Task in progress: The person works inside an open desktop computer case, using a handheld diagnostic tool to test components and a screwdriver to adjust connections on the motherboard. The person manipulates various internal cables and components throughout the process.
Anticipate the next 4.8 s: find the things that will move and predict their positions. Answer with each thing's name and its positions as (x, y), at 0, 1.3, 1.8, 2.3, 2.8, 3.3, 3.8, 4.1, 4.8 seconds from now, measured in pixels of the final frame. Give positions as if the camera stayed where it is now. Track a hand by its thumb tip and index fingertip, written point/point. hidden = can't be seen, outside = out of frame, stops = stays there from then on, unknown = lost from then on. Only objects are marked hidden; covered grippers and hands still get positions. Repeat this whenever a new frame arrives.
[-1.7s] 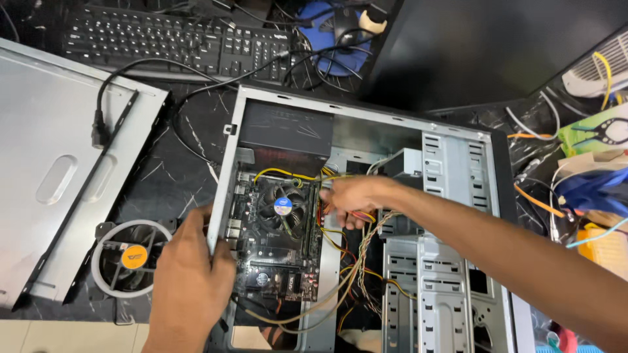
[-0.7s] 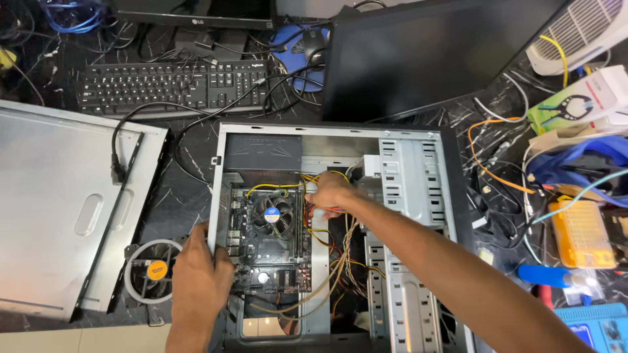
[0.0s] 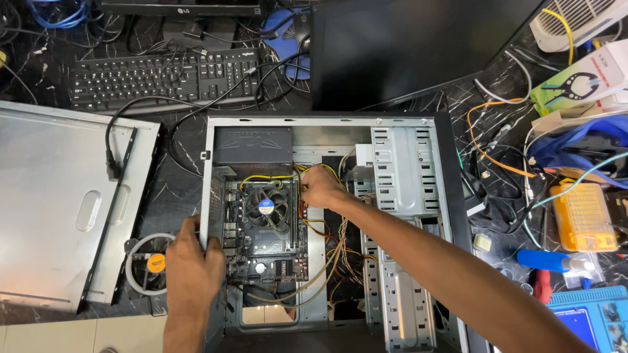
black power cord: (132, 101) (121, 112) (104, 112) (145, 120) (159, 137) (173, 140) (166, 137) (174, 139) (157, 146)
left hand: (209, 242)/(209, 224) (134, 173)/(111, 171) (143, 169)/(136, 155) (206, 159)/(209, 157) (224, 158)/(224, 173) (239, 160)/(237, 172) (229, 156)/(228, 165) (235, 159)/(233, 176) (228, 158)/(221, 142)
right hand: (311, 198)/(312, 197) (208, 162)/(222, 139) (199, 152)/(213, 139) (200, 159)/(214, 147) (204, 161)/(216, 148) (208, 160)/(214, 145) (202, 160)/(215, 146) (204, 159)/(219, 151) (237, 188)/(243, 158)

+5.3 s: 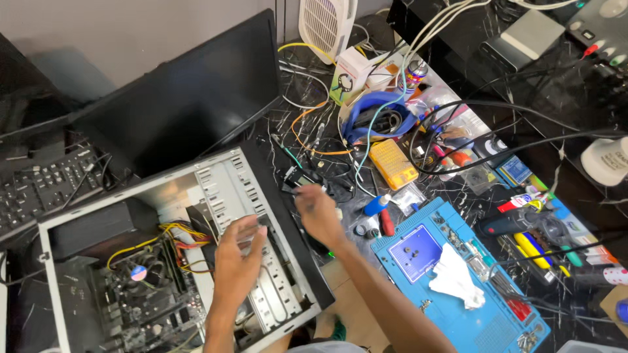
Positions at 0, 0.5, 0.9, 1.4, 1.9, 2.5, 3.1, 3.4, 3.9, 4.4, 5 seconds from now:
green and black screwdriver: (319, 245) (320, 220) (248, 228) (175, 292) (190, 300) (187, 302) (190, 304) (189, 303) (186, 303) (187, 305) (191, 307)
left hand: (262, 230)/(258, 218) (278, 232)/(275, 221) (137, 255)/(138, 245) (110, 308)/(64, 284) (108, 328)/(49, 297) (94, 322)/(51, 308) (99, 319)/(55, 309) stops
right hand: (301, 199)/(296, 194) (315, 225)/(321, 221) (259, 230)/(268, 201) (182, 301)/(193, 276) (201, 309)/(208, 281) (197, 312)/(197, 286) (199, 317)/(200, 289) (197, 313)/(197, 289) (195, 312)/(195, 290) (195, 316)/(196, 290) (198, 320)/(197, 292)

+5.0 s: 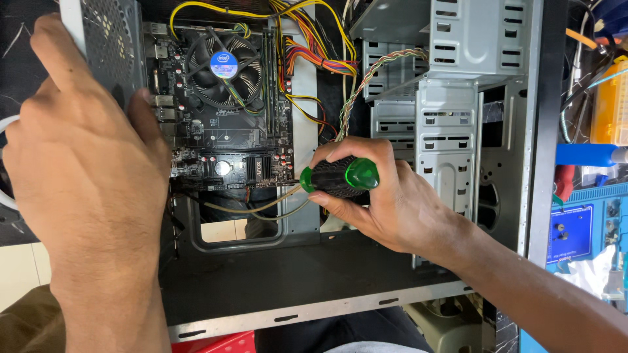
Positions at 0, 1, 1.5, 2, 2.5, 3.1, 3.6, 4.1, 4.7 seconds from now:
green and black screwdriver: (333, 177) (337, 176) (335, 180) (326, 196) (332, 187) (326, 186) (326, 186) (324, 189) (324, 191)
right hand: (318, 199)/(340, 152) (323, 197)/(345, 153) (321, 200)/(344, 158) (309, 230)/(332, 166) (308, 218)/(322, 169) (307, 216)/(334, 157) (307, 217)/(333, 157) stops

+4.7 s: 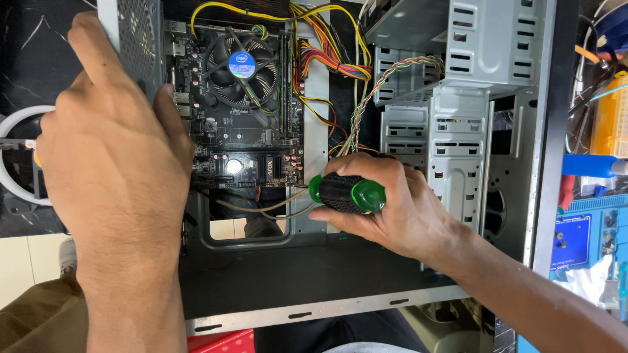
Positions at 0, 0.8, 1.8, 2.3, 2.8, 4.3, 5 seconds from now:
green and black screwdriver: (339, 192) (337, 193) (336, 194) (334, 194) (337, 194) (334, 203) (469, 130)
left hand: (162, 95)/(84, 34) (161, 96)/(83, 32) (162, 95)/(85, 37) (161, 95)/(84, 35) (161, 98)/(88, 39) (159, 97)/(88, 34) (126, 38)/outside
right hand: (318, 221)/(347, 162) (319, 225)/(345, 163) (316, 226)/(343, 166) (316, 228)/(342, 166) (318, 226)/(347, 168) (320, 220)/(342, 183) (533, 115)/(524, 98)

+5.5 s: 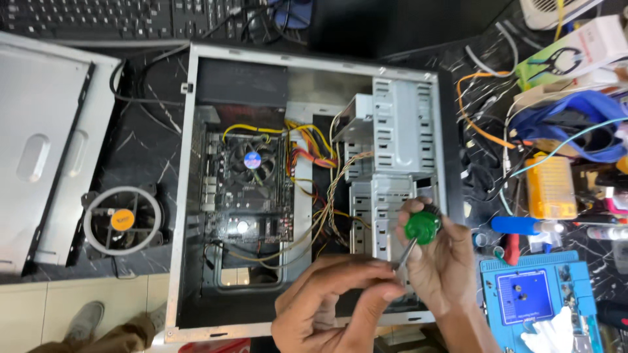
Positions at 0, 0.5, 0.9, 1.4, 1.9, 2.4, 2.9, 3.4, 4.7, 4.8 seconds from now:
green and black screwdriver: (420, 230) (431, 239) (415, 236) (365, 229) (335, 211) (318, 230) (313, 231) stops
left hand: (403, 273)/(388, 268) (462, 292)/(465, 301) (419, 299)/(432, 305) (285, 241)/(288, 235) (270, 240)/(281, 226) (249, 233)/(259, 230) stops
right hand: (443, 218)/(426, 205) (438, 227)/(421, 204) (430, 212)/(402, 203) (368, 230)/(387, 213) (333, 215)/(349, 189) (311, 237)/(319, 214) (306, 239)/(314, 216) (303, 243)/(310, 218) stops

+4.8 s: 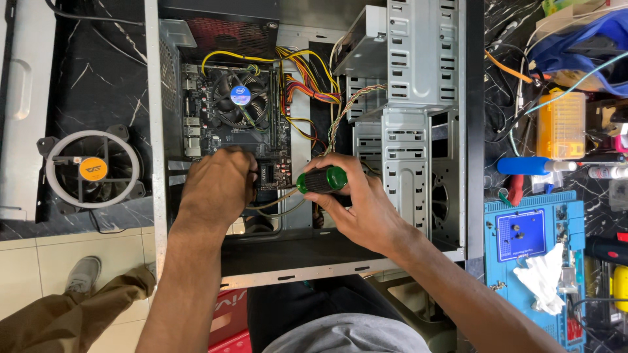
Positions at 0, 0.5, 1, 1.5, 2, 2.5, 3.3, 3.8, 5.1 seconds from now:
right hand: (309, 193)/(318, 165) (308, 194)/(317, 166) (310, 191)/(321, 164) (306, 193)/(315, 166) (301, 198)/(305, 170) (302, 196)/(305, 167) (301, 195)/(307, 165) (317, 191)/(330, 164) (304, 196)/(314, 170)

